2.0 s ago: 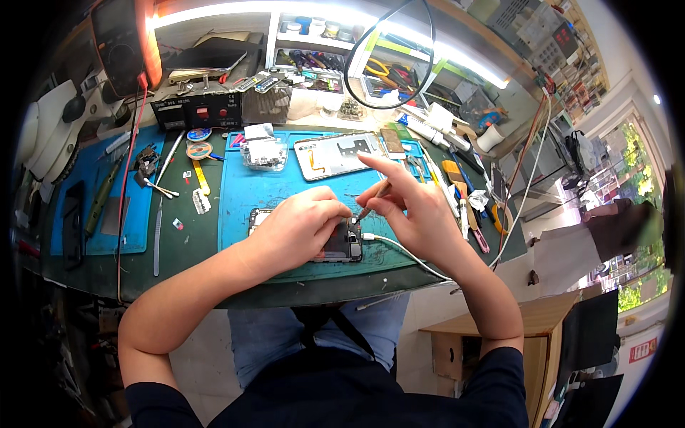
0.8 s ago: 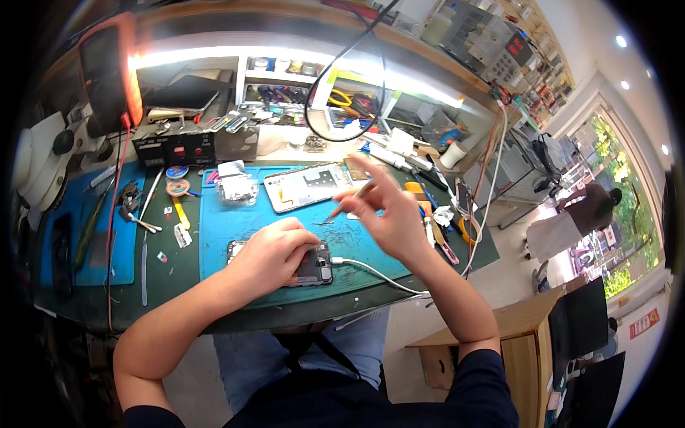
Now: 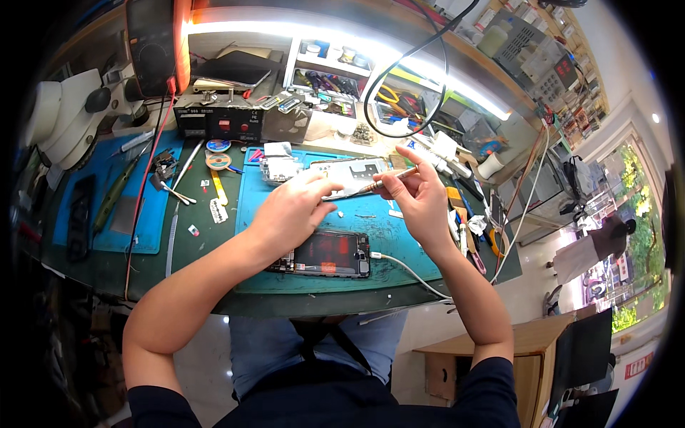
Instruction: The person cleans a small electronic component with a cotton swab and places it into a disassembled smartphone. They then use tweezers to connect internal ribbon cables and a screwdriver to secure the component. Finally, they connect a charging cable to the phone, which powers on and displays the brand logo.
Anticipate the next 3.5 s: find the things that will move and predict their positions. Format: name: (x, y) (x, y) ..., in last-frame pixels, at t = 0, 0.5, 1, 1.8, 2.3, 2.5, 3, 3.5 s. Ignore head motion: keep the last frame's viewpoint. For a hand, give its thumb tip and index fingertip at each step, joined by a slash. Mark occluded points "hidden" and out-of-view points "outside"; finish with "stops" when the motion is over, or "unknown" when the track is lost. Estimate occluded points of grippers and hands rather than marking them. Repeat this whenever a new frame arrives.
copper-colored precision screwdriver: (385, 181) (395, 195) (410, 248) (401, 257) (395, 258) stops
left hand: (332, 205)/(336, 193) (346, 217)/(344, 214) (365, 271)/(375, 255) (352, 254)/(369, 253) (294, 154)/(308, 145) (303, 163)/(314, 155) (326, 245)/(342, 220) (321, 243)/(337, 222)
right hand: (385, 176)/(396, 149) (396, 197)/(404, 159) (408, 247)/(419, 204) (390, 264)/(388, 220) (392, 260)/(384, 214) (388, 266)/(382, 219) stops

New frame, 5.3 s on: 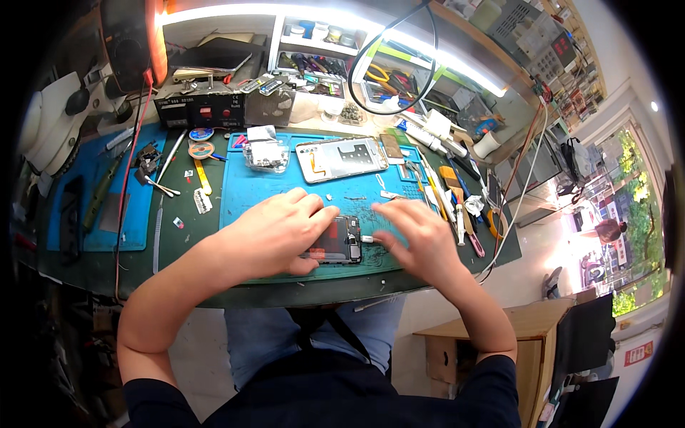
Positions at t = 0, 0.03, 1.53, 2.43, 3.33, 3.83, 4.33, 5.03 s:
black Vivo smartphone: (321, 241) (321, 241) (292, 183) (311, 171) (305, 180) (309, 180) (313, 182) (311, 186)
white charging cable: (371, 240) (387, 243) (337, 349) (317, 307) stops
left hand: (307, 263)/(328, 212) (308, 261)/(328, 212) (251, 146)/(311, 143) (259, 133)/(339, 168) (266, 147)/(325, 185) (267, 144)/(330, 189) (270, 148)/(340, 183) (274, 153)/(338, 187)
right hand: (377, 236)/(379, 207) (370, 245)/(371, 213) (301, 261)/(282, 265) (328, 242)/(321, 241) (336, 184)/(319, 183) (337, 185)/(321, 181) (345, 187)/(325, 180) (343, 187)/(324, 182)

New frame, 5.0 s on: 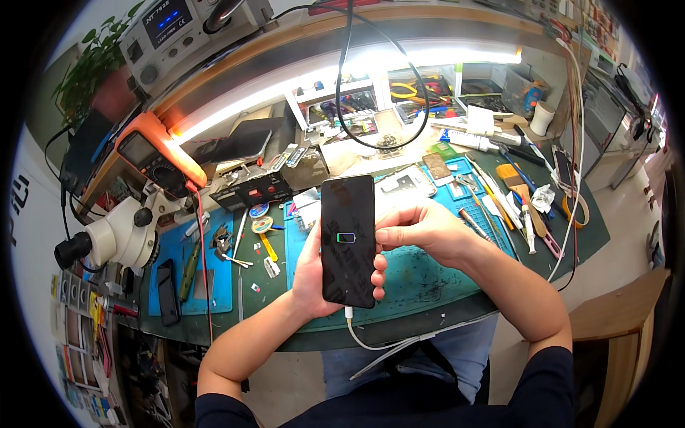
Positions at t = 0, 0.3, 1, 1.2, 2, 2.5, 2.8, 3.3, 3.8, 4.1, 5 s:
black Vivo smartphone: (348, 242) (350, 241) (351, 242) (350, 242) (351, 242) (355, 243) (354, 244) (354, 244) (354, 244) (354, 244) (327, 225)
left hand: (317, 215)/(378, 234) (321, 216)/(379, 231) (323, 218)/(380, 233) (322, 218)/(377, 232) (324, 218)/(380, 234) (326, 217)/(383, 237) (325, 217)/(383, 237) (325, 216)/(382, 235) (324, 217)/(382, 236) (324, 217)/(383, 235) (293, 206)/(354, 208)
right hand: (379, 235)/(366, 231) (380, 234)/(367, 233) (380, 235)/(368, 234) (379, 234)/(367, 234) (380, 233)/(370, 234) (383, 234)/(374, 235) (386, 234)/(376, 235) (385, 235)/(375, 235) (384, 235)/(375, 234) (385, 235)/(374, 236) (408, 240)/(412, 233)

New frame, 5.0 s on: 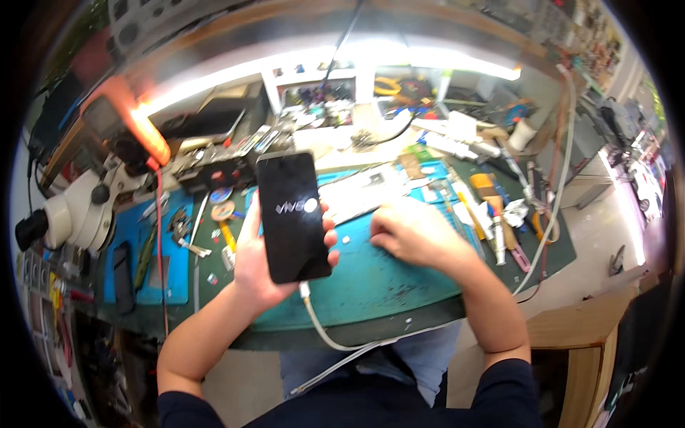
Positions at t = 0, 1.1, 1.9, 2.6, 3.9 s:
black Vivo smartphone: (293, 217) (305, 230) (324, 244) (325, 245) (330, 246)
left hand: (258, 194)/(323, 202) (268, 204)/(330, 209) (290, 216)/(357, 235) stops
right hand: (375, 240)/(380, 233) (379, 199)/(375, 188) (403, 201)/(402, 199) (398, 205)/(408, 202) (358, 209)/(364, 216)

